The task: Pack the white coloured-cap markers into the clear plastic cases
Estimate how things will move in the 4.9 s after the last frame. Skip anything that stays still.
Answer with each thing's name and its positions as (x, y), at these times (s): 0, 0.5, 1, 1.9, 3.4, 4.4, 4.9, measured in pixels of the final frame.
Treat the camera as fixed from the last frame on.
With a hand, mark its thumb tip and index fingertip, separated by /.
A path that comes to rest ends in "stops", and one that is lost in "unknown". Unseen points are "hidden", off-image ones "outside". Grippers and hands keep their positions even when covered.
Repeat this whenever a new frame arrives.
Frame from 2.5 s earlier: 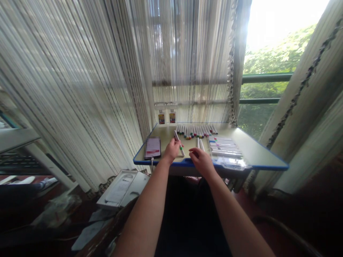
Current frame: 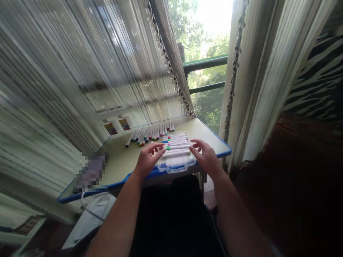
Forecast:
white marker with bright green cap: (178, 148) (178, 151) (179, 155) (179, 156) stops
left hand: (165, 151)/(165, 146) (168, 157)/(167, 154) (167, 159)/(167, 158) (167, 159)/(167, 161) (103, 162)/(112, 157) (117, 163)/(121, 160) (122, 163)/(125, 164)
right hand: (191, 147)/(190, 143) (191, 151)/(190, 151) (191, 154)/(190, 154) (191, 154)/(189, 156) (135, 156)/(135, 151) (133, 167)/(134, 168) (134, 168)/(135, 168)

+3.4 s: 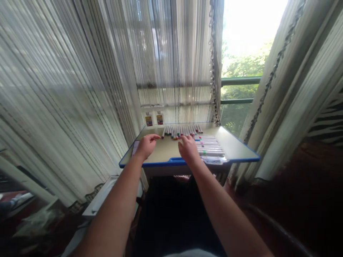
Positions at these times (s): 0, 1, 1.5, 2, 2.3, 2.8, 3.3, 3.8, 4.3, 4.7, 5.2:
white marker with coloured cap: hidden (179, 143) (179, 142) (177, 145) (175, 145) (171, 148) (167, 147) (167, 147) (167, 148) (167, 147) (194, 144)
left hand: (155, 140)/(161, 138) (162, 144)/(164, 143) (165, 145)/(165, 147) (169, 149)/(170, 150) (170, 150)/(171, 151) (164, 149)/(166, 147) (158, 147)/(158, 144) (157, 148)/(159, 146) (159, 150)/(162, 146) (160, 148)/(161, 145) (189, 147)/(190, 141)
right hand: (180, 141)/(178, 138) (173, 151)/(172, 152) (173, 152)/(172, 152) (174, 151)/(170, 149) (175, 151)/(171, 149) (178, 149)/(173, 142) (176, 150)/(172, 144) (177, 150)/(174, 143) (175, 149)/(173, 149) (176, 148)/(172, 148) (206, 145)/(202, 144)

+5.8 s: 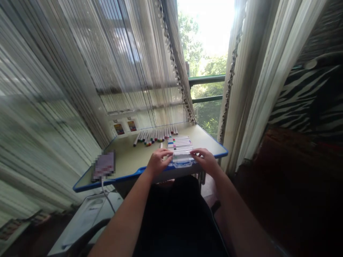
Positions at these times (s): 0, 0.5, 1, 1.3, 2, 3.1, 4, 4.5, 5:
white marker with coloured cap: (182, 153) (181, 157) (181, 159) (181, 159) (181, 159) (181, 161) (180, 160) (180, 160) (177, 160)

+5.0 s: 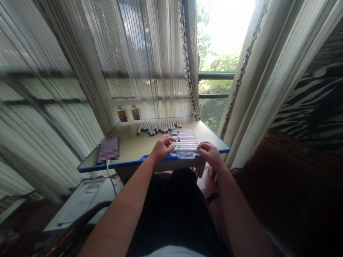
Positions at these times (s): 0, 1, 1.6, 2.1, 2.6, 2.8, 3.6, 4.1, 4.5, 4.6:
white marker with green end: (166, 138) (166, 139) (165, 134) (181, 142) (184, 146) (184, 147) stops
left hand: (175, 146)/(177, 143) (165, 143)/(164, 143) (158, 136)/(159, 137) (173, 141)/(173, 142) (174, 149)/(176, 147) (174, 148)/(176, 148) (175, 148)/(175, 150) stops
right hand: (198, 149)/(197, 150) (189, 156)/(191, 147) (194, 150)/(193, 143) (190, 143)/(188, 142) (195, 148)/(193, 146) (196, 149)/(192, 147) (197, 148)/(193, 148) (196, 148)/(193, 148) (195, 149)/(193, 151) (195, 149)/(193, 151)

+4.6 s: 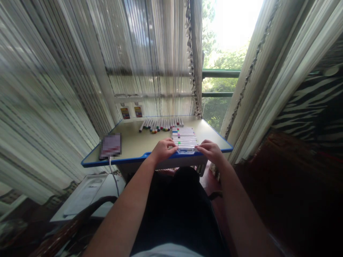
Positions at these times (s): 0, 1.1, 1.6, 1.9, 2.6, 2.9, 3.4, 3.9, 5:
white marker with green end: (186, 148) (199, 153) stops
clear plastic marker case: (184, 139) (184, 139) (184, 142) (185, 139) (188, 136) (191, 137) (193, 138) (191, 137) (196, 147)
white marker with coloured cap: hidden (183, 128) (183, 125) (185, 120) (188, 120) (191, 129) (196, 145) (197, 147) (194, 127)
left hand: (178, 148)/(178, 149) (182, 153)/(178, 138) (179, 129)/(174, 126) (178, 128)/(172, 118) (181, 126)/(177, 121) (181, 131)/(182, 129) (183, 139)/(186, 129) (189, 145)/(189, 145) (188, 128)/(190, 128)
right hand: (197, 147)/(195, 150) (197, 136)/(197, 135) (189, 129)/(192, 125) (190, 125)/(192, 120) (195, 127)/(199, 120) (199, 131)/(200, 127) (202, 135)/(197, 132) (199, 131)/(198, 130) (202, 133)/(203, 136)

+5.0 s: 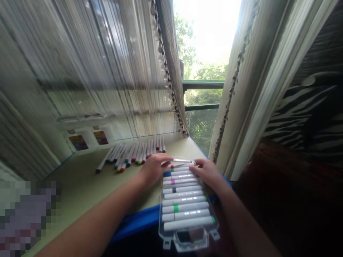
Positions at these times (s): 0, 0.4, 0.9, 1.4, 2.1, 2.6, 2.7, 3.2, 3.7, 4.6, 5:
white marker with bright green cap: (185, 207) (185, 207) (185, 207) (185, 207) (185, 207) (185, 207) (185, 207) (185, 195) hidden hidden hidden
white marker with coloured cap: (186, 215) (186, 215) (186, 215) (186, 215) (186, 215) (186, 215) (186, 215) (184, 201) hidden hidden hidden
white marker with green end: (189, 223) (189, 223) (189, 223) (189, 223) (189, 223) (189, 223) (189, 223) (185, 206) hidden hidden hidden
clear plastic marker case: (184, 198) (184, 197) (184, 197) (184, 197) (184, 197) (184, 197) (185, 195) (181, 187) (179, 177) stops
white marker with coloured cap: (180, 161) (179, 163) (179, 165) (178, 164) (175, 164) (175, 164) (175, 164) (174, 164) hidden hidden hidden
left hand: (171, 162)/(175, 162) (168, 166)/(174, 165) (169, 167)/(172, 169) (170, 166)/(171, 169) (159, 198)/(171, 193) (163, 242)/(171, 240) (164, 242)/(172, 240) (176, 231)/(174, 192) (167, 169)/(171, 170) (165, 160)/(158, 166) (163, 161)/(160, 164)
right hand: (191, 167)/(193, 172) (188, 164)/(184, 166) (188, 165)/(186, 167) (191, 162)/(188, 165) (224, 193)/(222, 191) (218, 241)/(216, 239) (220, 237)/(217, 235) (211, 209)/(212, 205) (194, 163)/(196, 158) (186, 160)/(185, 161) (186, 158)/(185, 160)

